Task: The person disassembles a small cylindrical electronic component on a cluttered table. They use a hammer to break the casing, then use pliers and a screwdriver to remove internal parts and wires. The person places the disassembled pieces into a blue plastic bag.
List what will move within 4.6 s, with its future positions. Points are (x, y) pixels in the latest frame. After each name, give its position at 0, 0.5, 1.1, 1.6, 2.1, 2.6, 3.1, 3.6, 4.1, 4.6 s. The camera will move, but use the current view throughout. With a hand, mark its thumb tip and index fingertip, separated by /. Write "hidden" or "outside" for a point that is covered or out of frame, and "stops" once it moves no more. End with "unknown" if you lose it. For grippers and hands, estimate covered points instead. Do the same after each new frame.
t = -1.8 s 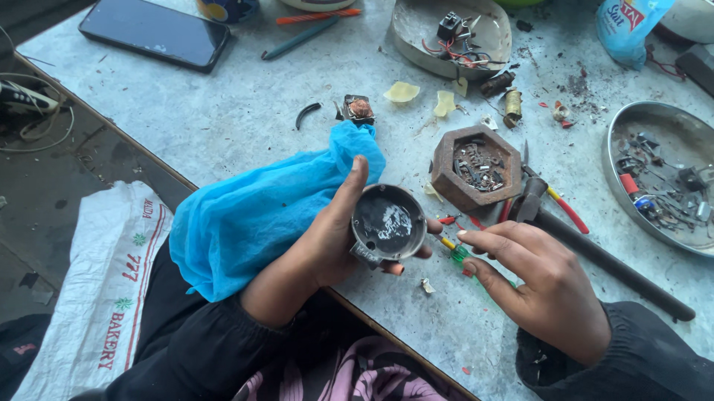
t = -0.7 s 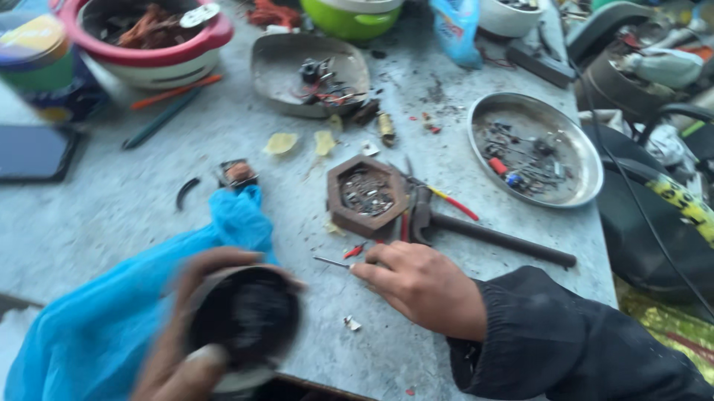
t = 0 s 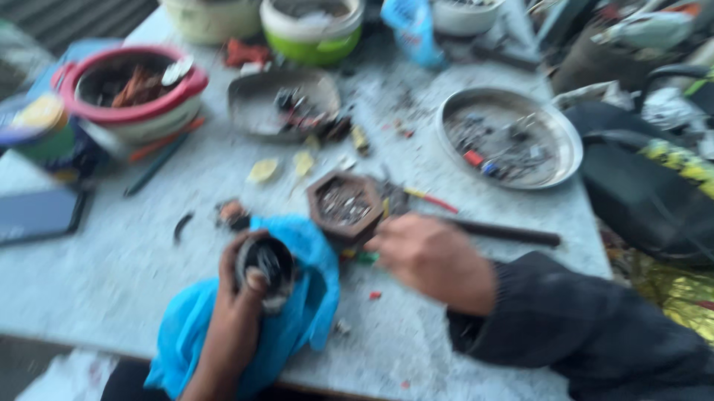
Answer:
round black finned metal housing: (267, 268) (249, 275) (258, 302) (245, 295) (255, 306) (262, 285) (243, 287) (257, 291) (261, 290) (271, 294)
green-handled screwdriver: (359, 255) (389, 255) (342, 312) (355, 312) (330, 328) (317, 322) (290, 310) (316, 306) (284, 290) (320, 292)
blue plastic bag: (262, 306) (239, 331) stops
left hand: (260, 266)/(259, 230) (207, 262)/(247, 229) (247, 261)/(268, 255) (218, 259)/(249, 256) (245, 276)/(271, 264) (269, 282)/(280, 272) (216, 262)/(235, 253) (211, 260)/(246, 253) (196, 262)/(255, 250) (234, 256)/(269, 255)
right hand: (379, 267)/(371, 245) (396, 272)/(397, 250) (360, 326)/(336, 301) (370, 325)/(346, 306) (344, 339)/(317, 319) (333, 337)/(304, 316) (335, 328)/(298, 300) (342, 327)/(311, 293) (327, 309)/(271, 281) (382, 308)/(338, 284)

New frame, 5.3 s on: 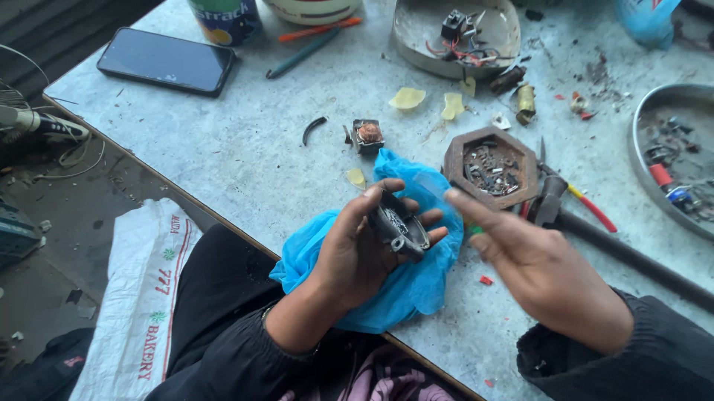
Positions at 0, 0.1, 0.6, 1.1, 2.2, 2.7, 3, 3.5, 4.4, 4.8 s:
round black finned metal housing: (397, 223) (403, 224) (606, 89) (499, 146) (374, 207) (384, 214) (389, 220) (387, 220) (422, 208) (482, 142)
green-handled screwdriver: (471, 226) (490, 186) (669, 138) (559, 139) (444, 228) (452, 249) stops
claw hammer: (611, 246) (611, 246) (611, 246) (611, 246) (611, 246) (611, 246) (586, 241) (576, 226) (608, 199) (622, 189)
left hand: (366, 192)/(398, 190) (371, 185)/(398, 201) (367, 189)/(403, 188) (401, 214)/(410, 188) (324, 176)/(390, 169) (346, 184)/(397, 174) (365, 191)/(403, 175) (339, 177)/(406, 180) (422, 203)/(428, 173) (491, 130)/(501, 112)
right hand: (482, 247)/(461, 201) (488, 239)/(467, 196) (575, 162)/(590, 134) (536, 170)/(534, 145) (463, 268)/(435, 219) (471, 267)/(467, 230) (553, 243)/(581, 200) (558, 247)/(567, 204) (607, 218)/(611, 187) (604, 218)/(595, 185)

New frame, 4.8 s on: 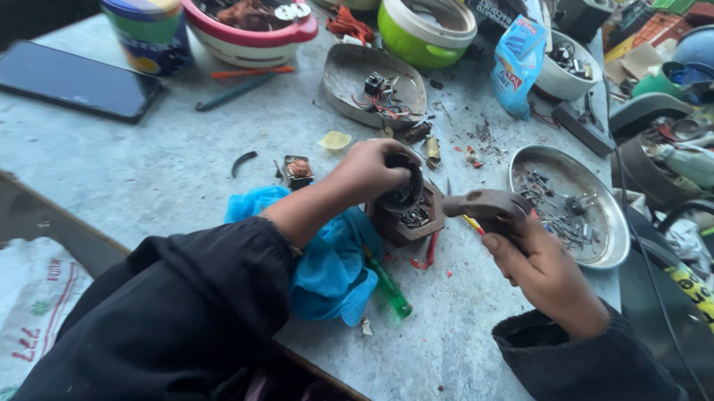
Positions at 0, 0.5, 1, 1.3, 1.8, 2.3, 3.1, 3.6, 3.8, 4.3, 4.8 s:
round black finned metal housing: (399, 185) (403, 200) (411, 200) (411, 201) (406, 204) (407, 204) (409, 202) (410, 211) (408, 207) (411, 213) (414, 217)
claw hammer: (500, 221) (472, 206) (545, 204) (561, 206) (468, 215) (508, 209) (486, 204) (477, 192) (477, 183) (490, 194) (465, 200)
left hand: (405, 174)/(412, 160) (402, 184)/(421, 168) (402, 187)/(423, 176) (403, 188)/(423, 179) (398, 184)/(419, 174) (396, 190)/(425, 173) (408, 201)/(418, 166) (411, 211)/(403, 140) (404, 209)/(401, 144) (415, 194)/(413, 171) (414, 217)/(407, 168)
right hand: (492, 245)/(485, 219) (473, 226)/(481, 218) (508, 212)/(508, 207) (514, 219)/(514, 209) (477, 235)/(483, 217) (475, 226)/(479, 201) (484, 225)/(482, 212) (469, 204)/(479, 195) (474, 198)/(475, 179) (487, 214)/(486, 202) (457, 215)/(457, 189)

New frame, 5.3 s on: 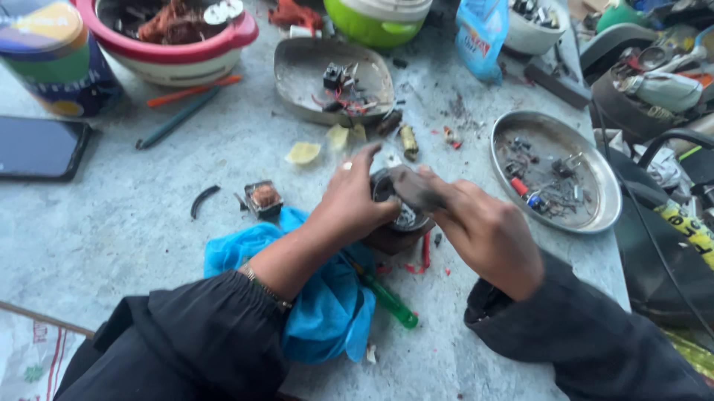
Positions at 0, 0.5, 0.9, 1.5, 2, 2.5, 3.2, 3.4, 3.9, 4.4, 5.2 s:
round black finned metal housing: (402, 205) (402, 201) (411, 210) (406, 202) (375, 139) (353, 147) (396, 187) (446, 226) (453, 245) (449, 231) (457, 235)
green-handled screwdriver: (377, 287) (377, 287) (377, 287) (377, 287) (377, 287) (373, 284) (515, 210) (492, 229) (506, 203) (512, 202) (522, 213)
claw hammer: (426, 195) (490, 163) (494, 159) (490, 189) (471, 189) stops
left hand: (398, 206)/(377, 146) (395, 197)/(379, 164) (418, 241)/(426, 192) (410, 238)/(410, 149) (354, 131)/(373, 97) (335, 119)/(365, 109) (407, 165)/(395, 170) (454, 204)/(428, 201) (462, 229)/(460, 227) (468, 248)/(455, 224) (468, 249)/(467, 222)
right hand: (439, 215)/(438, 173) (478, 186)/(474, 170) (494, 178)/(488, 160) (478, 205)/(479, 174) (467, 208)/(465, 170) (393, 314)/(386, 270) (472, 251)/(480, 221) (474, 254)/(486, 225) (520, 217)/(494, 220) (506, 233)/(495, 218) (519, 238)/(513, 213)

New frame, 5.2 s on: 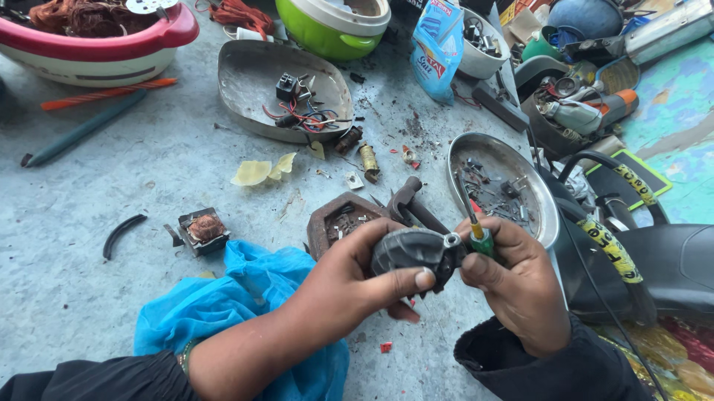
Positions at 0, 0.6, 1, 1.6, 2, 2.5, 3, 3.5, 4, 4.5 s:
round black finned metal housing: (415, 257) (408, 250) (400, 243) (408, 233) (385, 228) (329, 220) (344, 226) (344, 223) (343, 226) (339, 228)
green-handled screwdriver: (479, 234) (488, 229) (536, 243) (474, 263) (432, 278) (409, 299) (403, 296) (412, 293) (410, 293) (395, 296)
left hand: (428, 275)/(425, 243) (409, 233)/(417, 221) (401, 232)/(406, 216) (404, 268)/(414, 245) (374, 241)/(386, 175) (300, 173)/(350, 179) (326, 177)/(367, 180) (330, 177)/(367, 180) (335, 186)/(361, 180) (344, 196)/(361, 184)
right hand: (475, 258)/(467, 232) (496, 257)/(500, 224) (506, 252)/(518, 210) (449, 278)/(465, 220) (408, 287)/(420, 248) (416, 324)/(387, 282) (413, 317)/(382, 284) (419, 313)/(381, 281) (417, 312)/(380, 282) (407, 314)/(375, 286)

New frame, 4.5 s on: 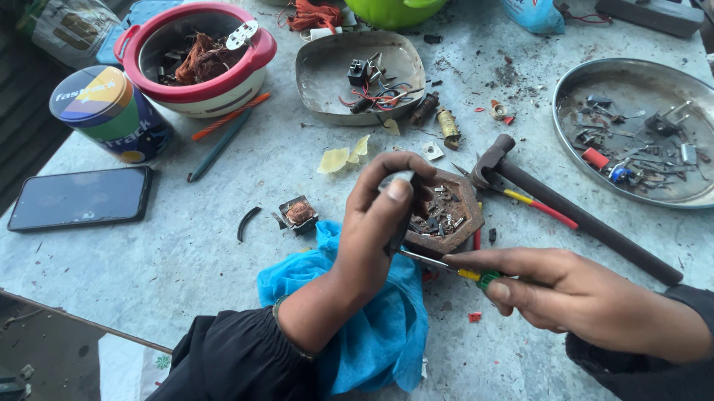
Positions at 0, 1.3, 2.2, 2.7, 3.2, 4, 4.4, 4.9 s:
round black finned metal housing: (399, 214) (394, 213) (308, 137) (345, 104) (344, 70) (326, 85) (314, 93) (314, 93)
green-handled screwdriver: (477, 276) (441, 267) (552, 147) (519, 148) (523, 144) (550, 179) stops
blue plastic bag: (359, 321) (359, 321) (359, 321) (359, 321) (359, 321) (359, 321) (242, 303) (139, 268)
pale yellow plastic scraps: (344, 156) (344, 156) (344, 156) (344, 156) (344, 156) (321, 71) (210, 125) hidden
left hand: (398, 182)/(421, 165) (397, 194)/(413, 176) (274, 113)/(293, 97) (336, 106)/(322, 76) (358, 72)/(337, 35) (312, 57)/(328, 46) (217, 123)/(229, 109) (217, 268)/(214, 237)
right hand: (497, 294)/(463, 264) (474, 305)/(440, 264) (550, 178)/(548, 127) (548, 188)/(524, 152) (545, 181)/(521, 156) (426, 271)/(416, 204) (301, 358)/(260, 334) (419, 147)/(431, 139)

